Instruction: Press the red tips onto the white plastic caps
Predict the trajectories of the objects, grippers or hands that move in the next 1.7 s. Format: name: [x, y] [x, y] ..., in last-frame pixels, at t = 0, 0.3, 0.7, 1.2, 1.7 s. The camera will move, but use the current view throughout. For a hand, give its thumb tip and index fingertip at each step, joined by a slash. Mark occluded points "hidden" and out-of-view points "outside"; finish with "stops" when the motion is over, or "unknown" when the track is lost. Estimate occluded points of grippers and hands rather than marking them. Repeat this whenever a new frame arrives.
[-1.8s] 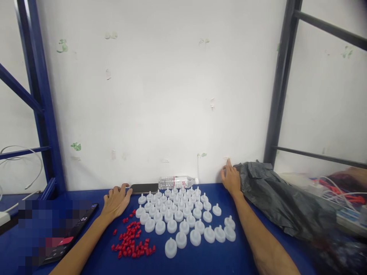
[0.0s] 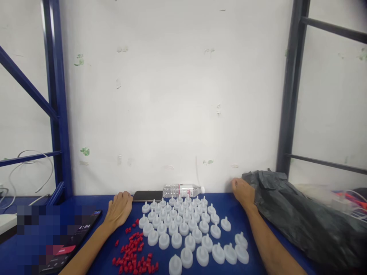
right hand: [230, 183]/[234, 180] [231, 184]/[234, 181] [230, 185]/[232, 183] [229, 187]/[233, 186] [231, 189]/[234, 188]

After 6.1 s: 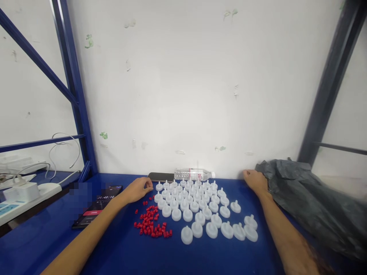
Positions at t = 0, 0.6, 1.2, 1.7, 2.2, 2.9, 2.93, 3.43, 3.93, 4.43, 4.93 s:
white plastic nozzle cap: [159, 186] [158, 188] [161, 177] [184, 186] [190, 198] [190, 197] [190, 197] [191, 197] [189, 201] [228, 174] [231, 188]
small red tip: hidden hidden hidden hidden hidden hidden hidden [183, 194] [205, 181] [222, 171] [232, 182]
left hand: [155, 188]/[153, 184] [160, 184]/[158, 183] [161, 176]/[160, 177] [175, 190]/[181, 187] [182, 198]/[187, 195] [183, 197]/[185, 196] [183, 197]/[185, 196] [180, 195]/[184, 194] [181, 197]/[182, 205] [157, 184]/[154, 185] [156, 193]/[153, 191]

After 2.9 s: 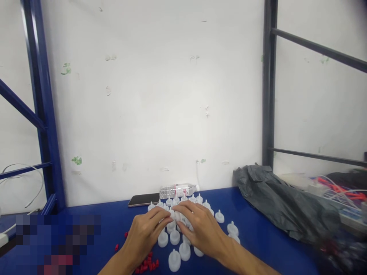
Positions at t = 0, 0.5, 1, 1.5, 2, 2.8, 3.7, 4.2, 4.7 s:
white plastic nozzle cap: [176, 216] [176, 217] [173, 221] [209, 186] [215, 199] hidden [214, 199] stops
white plastic nozzle cap: hidden hidden hidden hidden hidden hidden [184, 214] [178, 219] [177, 227]
small red tip: hidden [168, 215] [190, 195] [203, 184] [215, 193] hidden [215, 194] stops
left hand: [169, 218]/[171, 216] [166, 216]/[170, 215] [168, 219]/[168, 228] [142, 209]/[138, 211] [141, 219]/[137, 219] [142, 212]/[137, 213] [171, 219]/[173, 220] [172, 221]/[173, 222] unknown
right hand: [179, 223]/[172, 210] [177, 226]/[168, 208] [176, 228]/[166, 213] [206, 185]/[205, 185] [213, 195]/[216, 193] [201, 193]/[196, 192] [184, 223]/[180, 218] [180, 226]/[180, 226] [178, 233]/[176, 234]

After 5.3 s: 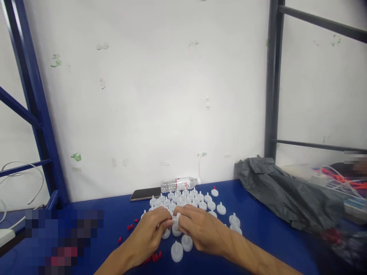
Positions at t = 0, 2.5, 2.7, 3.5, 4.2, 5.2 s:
white plastic nozzle cap: [176, 220] hidden hidden [214, 193] stops
white plastic nozzle cap: hidden hidden [192, 191] [187, 200] [176, 206] [174, 207]
left hand: [171, 220]/[166, 232] [148, 194]/[143, 195] [145, 190]/[143, 193] [155, 205]/[165, 201] [162, 211]/[173, 203] [164, 209]/[166, 210]

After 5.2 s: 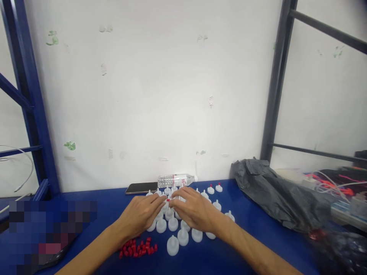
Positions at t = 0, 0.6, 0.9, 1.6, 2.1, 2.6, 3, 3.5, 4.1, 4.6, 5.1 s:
white plastic nozzle cap: [171, 202] hidden hidden hidden [223, 199] stops
white plastic nozzle cap: hidden hidden hidden hidden [184, 189] [184, 182] [180, 190] [172, 203] [168, 207] [168, 199] hidden
small red tip: [167, 199] hidden hidden hidden [223, 194] stops
small red tip: hidden hidden hidden hidden [129, 214] [142, 191] [156, 192] [165, 201] [164, 205] hidden hidden
left hand: [161, 204]/[164, 204] [137, 195]/[135, 200] [137, 205]/[133, 202] [130, 220]/[129, 219] [135, 215]/[130, 217] [147, 190]/[144, 192] [158, 191]/[159, 191] [166, 203]/[168, 204] [163, 207]/[167, 211] [161, 197]/[161, 205] [133, 207]/[127, 208]
right hand: [178, 208]/[171, 206] [210, 182]/[215, 179] [216, 187]/[221, 183] [217, 189]/[221, 185] [186, 193]/[188, 187] [182, 185]/[184, 180] [180, 195]/[175, 188] [172, 210]/[165, 197] [169, 210]/[162, 203] [172, 204]/[163, 195] [198, 182]/[197, 179]

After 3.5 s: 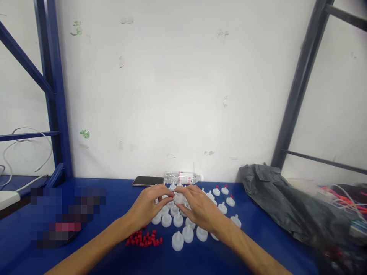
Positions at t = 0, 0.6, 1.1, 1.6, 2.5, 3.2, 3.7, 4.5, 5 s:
white plastic nozzle cap: [179, 199] [175, 202] [176, 194] hidden hidden hidden [209, 190] stops
white plastic nozzle cap: hidden hidden hidden hidden [184, 187] [187, 191] [179, 203] [174, 201] [174, 198]
small red tip: [173, 196] [171, 200] hidden hidden hidden hidden [210, 185] stops
small red tip: hidden hidden hidden hidden [132, 210] [158, 187] [169, 198] [168, 199] [169, 195]
left hand: [173, 198]/[175, 199] [169, 202]/[173, 206] [168, 191]/[167, 200] [139, 198]/[133, 199] [137, 209]/[132, 209] [161, 188]/[159, 190] [170, 200]/[173, 201] [166, 198]/[168, 205] [168, 195]/[169, 196]
right hand: [179, 206]/[173, 192] [175, 206]/[169, 198] [179, 200]/[171, 190] [205, 182]/[204, 178] [184, 189]/[185, 185] [187, 193]/[182, 189] [177, 208]/[173, 205] [181, 204]/[174, 208] [181, 203]/[172, 201]

